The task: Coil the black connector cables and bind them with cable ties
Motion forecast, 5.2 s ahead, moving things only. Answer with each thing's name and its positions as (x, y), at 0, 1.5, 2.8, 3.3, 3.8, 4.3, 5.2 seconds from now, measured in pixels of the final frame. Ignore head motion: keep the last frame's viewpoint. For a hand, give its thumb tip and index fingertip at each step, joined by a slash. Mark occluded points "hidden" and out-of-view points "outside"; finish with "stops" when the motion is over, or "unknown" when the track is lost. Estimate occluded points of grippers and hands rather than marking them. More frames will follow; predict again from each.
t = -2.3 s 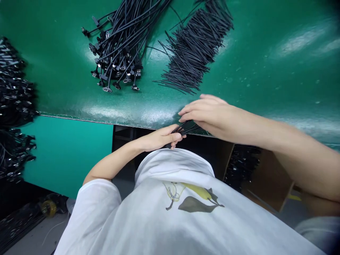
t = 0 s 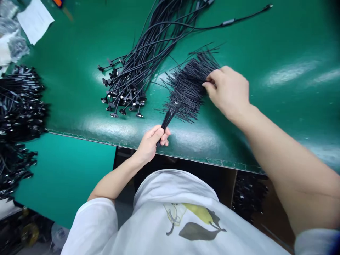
black connector cable: (166, 122) hidden (186, 139) (185, 147) (179, 153) (185, 147) (184, 143)
thin black cable tie: (205, 83) hidden hidden (184, 153) (179, 153) (184, 147) hidden
left hand: (167, 126)/(168, 133) (176, 144)/(179, 135) (176, 144)/(186, 153) (190, 154)/(193, 148) (179, 146)/(185, 147) (169, 154)/(170, 138) (170, 150)/(174, 135)

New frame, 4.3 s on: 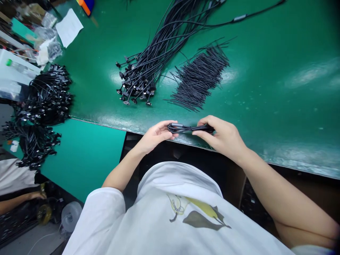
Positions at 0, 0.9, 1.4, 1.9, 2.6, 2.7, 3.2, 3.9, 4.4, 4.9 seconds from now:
black connector cable: (190, 129) (189, 124) (196, 136) (196, 120) (231, 120) (231, 120) (229, 123) (221, 129) (221, 133) (216, 129)
left hand: (174, 132)/(176, 122) (175, 129)/(180, 117) (181, 130)/(189, 122) (185, 123)/(185, 108) (221, 128)/(221, 107) (226, 125)/(227, 109) (222, 116)/(209, 113) (217, 121)/(212, 113) (222, 134)/(216, 120) (214, 120)/(209, 112)
right hand: (194, 131)/(197, 129) (188, 130)/(180, 122) (194, 130)/(181, 142) (198, 125)/(195, 117) (230, 125)/(221, 132) (226, 126)/(219, 131) (222, 119)/(213, 117) (216, 121)/(215, 115) (216, 128)/(220, 122) (208, 135)/(208, 121)

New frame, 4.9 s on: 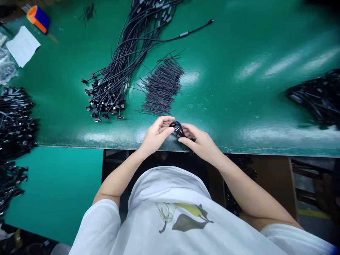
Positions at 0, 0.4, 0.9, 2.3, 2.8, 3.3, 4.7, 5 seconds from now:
black connector cable: (181, 134) outside hidden hidden hidden hidden hidden hidden
black connector cable: (146, 40) (146, 40) (146, 40) (93, 40) (141, 67) (160, 157) (129, 129) (131, 124)
left hand: (176, 127)/(173, 119) (160, 125)/(159, 121) (129, 109)/(128, 102) unknown
right hand: (176, 140)/(175, 126) outside outside outside unknown

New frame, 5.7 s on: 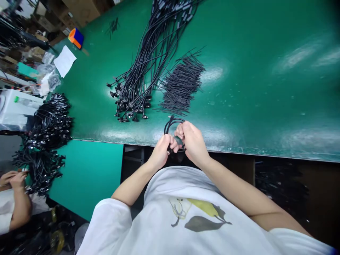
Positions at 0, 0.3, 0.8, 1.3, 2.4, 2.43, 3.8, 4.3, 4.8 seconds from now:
black connector cable: (173, 132) (171, 138) (180, 146) (179, 152) (180, 148) (180, 148) (177, 135) (168, 151) (178, 140)
left hand: (169, 133)/(170, 143) (187, 156)/(179, 138) (188, 159)/(179, 162) (185, 146)/(189, 159) (186, 141)/(184, 152) (185, 140)/(183, 151) (174, 136)/(180, 129) (178, 144)/(175, 147) (179, 136)/(180, 142)
right hand: (186, 121)/(182, 134) (181, 124)/(178, 130) (178, 130)/(172, 138) (184, 123)/(176, 133) (186, 142)/(188, 141) (187, 136)/(187, 134) (175, 145)/(172, 144) (180, 144)/(182, 143) (183, 136)/(184, 141)

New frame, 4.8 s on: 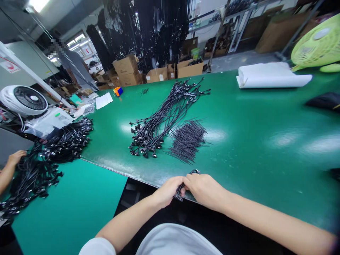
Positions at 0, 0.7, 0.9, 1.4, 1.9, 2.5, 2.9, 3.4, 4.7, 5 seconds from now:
black connector cable: (184, 186) (180, 187) (187, 176) (185, 179) (187, 181) (260, 164) outside hidden hidden hidden
black connector cable: hidden hidden hidden hidden hidden hidden hidden (178, 118) (167, 161) (157, 158)
thin black cable tie: (183, 186) (180, 185) (188, 178) (185, 180) (185, 183) hidden hidden hidden hidden hidden
left hand: (185, 181)/(186, 188) (184, 177)/(191, 179) (187, 188)/(197, 194) (190, 180)/(194, 176) (195, 194)/(197, 193) (160, 146)/(158, 139) (151, 136)/(151, 134) (158, 148)/(161, 142) (151, 164)/(156, 171) (139, 159)/(144, 162)
right hand: (188, 184)/(189, 189) (185, 181)/(188, 190) (187, 175)/(193, 185) (189, 180)/(189, 188) (188, 180)/(186, 167) (262, 174)/(263, 169) outside (205, 144)/(200, 132) (212, 162)/(212, 156) (224, 163)/(218, 156)

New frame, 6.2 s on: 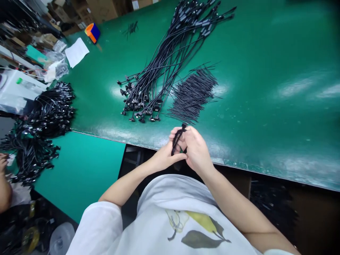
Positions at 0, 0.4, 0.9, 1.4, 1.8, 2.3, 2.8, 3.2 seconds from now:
black connector cable: (178, 140) (182, 146) (182, 149) (181, 145) (172, 135) (181, 135) (180, 140) (188, 145)
thin black cable tie: hidden hidden hidden hidden (214, 92) (179, 137) (176, 143) hidden
left hand: (188, 156)/(184, 143) (188, 157)/(188, 154) (184, 146)/(188, 157) (182, 146)/(180, 155) (176, 136)/(175, 143) (182, 138)/(186, 131) (179, 145)/(185, 141) (183, 153)/(181, 155)
right hand: (183, 127)/(177, 132) (182, 125)/(177, 129) (193, 116)/(187, 129) (203, 113)/(196, 119) (214, 93)/(213, 95) (187, 144)/(186, 146) (180, 152)/(177, 147) (184, 154)/(187, 153)

